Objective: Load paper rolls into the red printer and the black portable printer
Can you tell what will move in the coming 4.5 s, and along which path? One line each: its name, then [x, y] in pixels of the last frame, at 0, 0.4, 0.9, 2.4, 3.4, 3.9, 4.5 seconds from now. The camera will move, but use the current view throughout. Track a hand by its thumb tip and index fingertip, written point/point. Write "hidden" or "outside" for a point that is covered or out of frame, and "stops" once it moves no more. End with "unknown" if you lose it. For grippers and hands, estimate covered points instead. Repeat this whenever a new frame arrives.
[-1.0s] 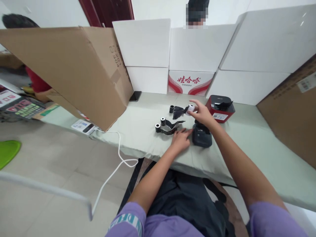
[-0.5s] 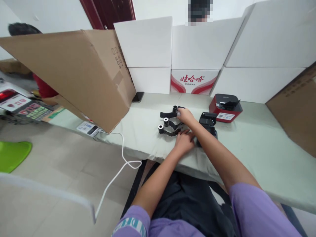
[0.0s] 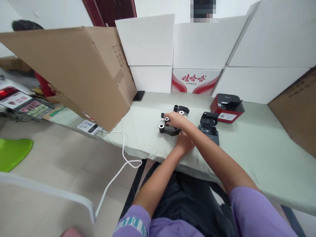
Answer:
black portable printer: [210, 132] [210, 132] [210, 132] [217, 135] [219, 135] [222, 140] [216, 137]
black paper roll with white end: [167, 121] [199, 106] [204, 125] [208, 130] hidden hidden hidden
left hand: [194, 139]/[195, 133] [192, 141]/[199, 132] [200, 136]/[198, 140] [204, 146]/[198, 147] [196, 142]/[203, 131] [197, 140]/[202, 127] [194, 138]/[205, 130]
right hand: [167, 122]/[164, 119] [199, 107]/[200, 103] [206, 128]/[209, 123] [213, 121]/[213, 117] [211, 126]/[213, 138] [219, 126]/[219, 135] [215, 136]/[211, 124]

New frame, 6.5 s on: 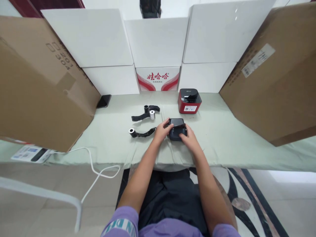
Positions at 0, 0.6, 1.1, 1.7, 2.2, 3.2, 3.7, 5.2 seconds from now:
left hand: [173, 124]/[169, 118] [173, 125]/[170, 118] [173, 126]/[170, 118] [172, 126]/[169, 118] [170, 127]/[169, 118] [172, 118]/[171, 116] [171, 118]/[171, 116] [174, 127]/[171, 117]
right hand: [179, 133]/[179, 123] [181, 125]/[180, 118] [181, 126]/[179, 118] [181, 125]/[179, 118] [182, 125]/[180, 119] [181, 125]/[180, 122] [178, 124]/[184, 118] [181, 124]/[179, 118]

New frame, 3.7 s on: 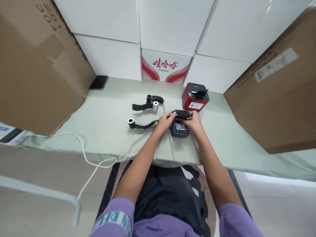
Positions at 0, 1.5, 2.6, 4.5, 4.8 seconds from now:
black portable printer: [180, 126] [181, 127] [181, 128] hidden [205, 121]
left hand: [176, 113]/[174, 111] [178, 123]/[175, 112] [178, 125]/[174, 114] stops

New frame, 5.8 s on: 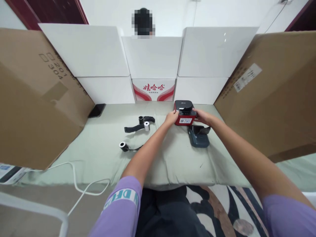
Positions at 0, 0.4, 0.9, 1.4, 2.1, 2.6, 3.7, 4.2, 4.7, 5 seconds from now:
red printer: [185, 113] [175, 114] [171, 133] stops
black paper roll with white end: [124, 146] [124, 146] [124, 146] [124, 146] [124, 146] [124, 146] [124, 148] [137, 141] [174, 122] [168, 126]
white paper roll with black tail: hidden hidden hidden hidden hidden [132, 124] [134, 137] stops
left hand: [179, 111]/[180, 112] [168, 117]/[169, 119] [162, 134]/[164, 127] [163, 133]/[160, 123] [169, 130]/[172, 130] [136, 127]/[134, 120] [123, 153]/[126, 143] [138, 145]/[132, 141] [170, 127]/[169, 122] [166, 128]/[167, 125]
right hand: [192, 109]/[190, 112] [183, 110]/[181, 115] [182, 130]/[178, 131] [188, 136]/[181, 130] stops

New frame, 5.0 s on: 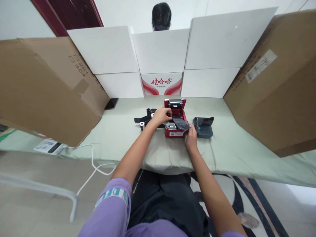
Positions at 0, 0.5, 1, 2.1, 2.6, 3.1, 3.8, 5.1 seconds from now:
left hand: [171, 119]/[172, 116] [168, 118]/[173, 117] [177, 110]/[180, 102] [177, 125]/[176, 124] [173, 124]/[173, 113] [173, 123]/[172, 110] [175, 123]/[172, 111] [175, 130]/[169, 116]
right hand: [190, 125]/[185, 123] [191, 124]/[185, 123] [191, 125]/[185, 124] [191, 124]/[185, 124] [191, 124]/[185, 124] [191, 126]/[190, 118] [186, 129]/[189, 117] [177, 120]/[179, 113]

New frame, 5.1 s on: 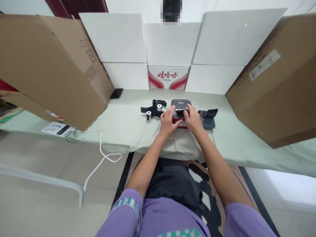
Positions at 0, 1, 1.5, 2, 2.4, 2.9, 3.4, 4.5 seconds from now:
black portable printer: [208, 120] [208, 120] [208, 120] [186, 120] [183, 121] [182, 122] [183, 121] [183, 119]
red printer: [181, 114] [191, 91] [194, 97] stops
left hand: [181, 119]/[175, 106] [192, 100]/[184, 83] [193, 110]/[189, 98] [181, 129]/[179, 116] [183, 132]/[177, 115] stops
right hand: [184, 109]/[185, 103] [193, 99]/[194, 90] [214, 101]/[212, 102] [198, 113]/[189, 114] [192, 116]/[189, 114] [191, 115]/[191, 114] [193, 115]/[189, 112] [190, 106]/[189, 100]

